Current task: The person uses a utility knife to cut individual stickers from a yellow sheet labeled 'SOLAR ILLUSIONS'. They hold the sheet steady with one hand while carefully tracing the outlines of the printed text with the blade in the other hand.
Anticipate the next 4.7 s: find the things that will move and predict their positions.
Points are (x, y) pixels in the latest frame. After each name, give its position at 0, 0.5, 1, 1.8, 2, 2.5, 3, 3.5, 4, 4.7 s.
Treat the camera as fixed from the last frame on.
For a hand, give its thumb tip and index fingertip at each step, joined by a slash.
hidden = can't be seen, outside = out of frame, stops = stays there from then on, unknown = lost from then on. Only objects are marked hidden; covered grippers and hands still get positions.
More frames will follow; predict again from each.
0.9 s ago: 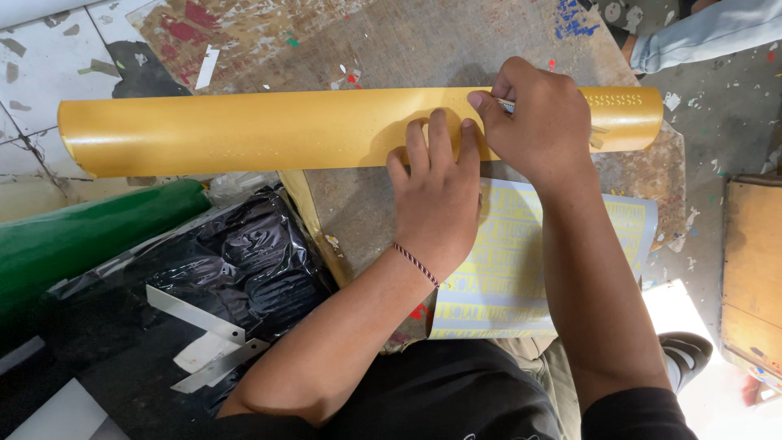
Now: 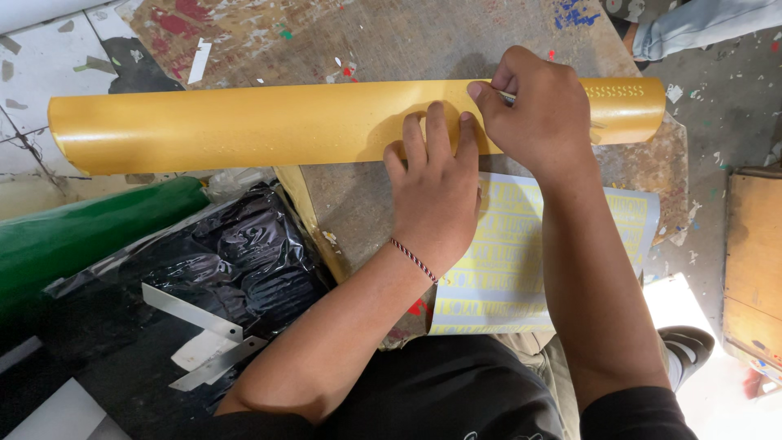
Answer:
slim gold utility knife: (512, 99) (511, 99) (512, 99) (508, 103) (508, 102) (520, 104) (572, 245) (527, 301) (523, 298) (518, 297)
left hand: (474, 188)/(463, 116) (471, 183)/(464, 116) (474, 187)/(464, 117) (475, 190)/(464, 119) (475, 191)/(463, 118) (475, 191)/(464, 120) (472, 206)/(466, 132) unknown
right hand: (476, 88)/(501, 88) (476, 89)/(502, 89) (478, 90)/(503, 90) (475, 93)/(501, 91) (474, 94)/(501, 92) (481, 94)/(507, 92) (528, 231)/(545, 230) (482, 294)/(495, 291) (479, 292)/(494, 292) (475, 291)/(490, 291)

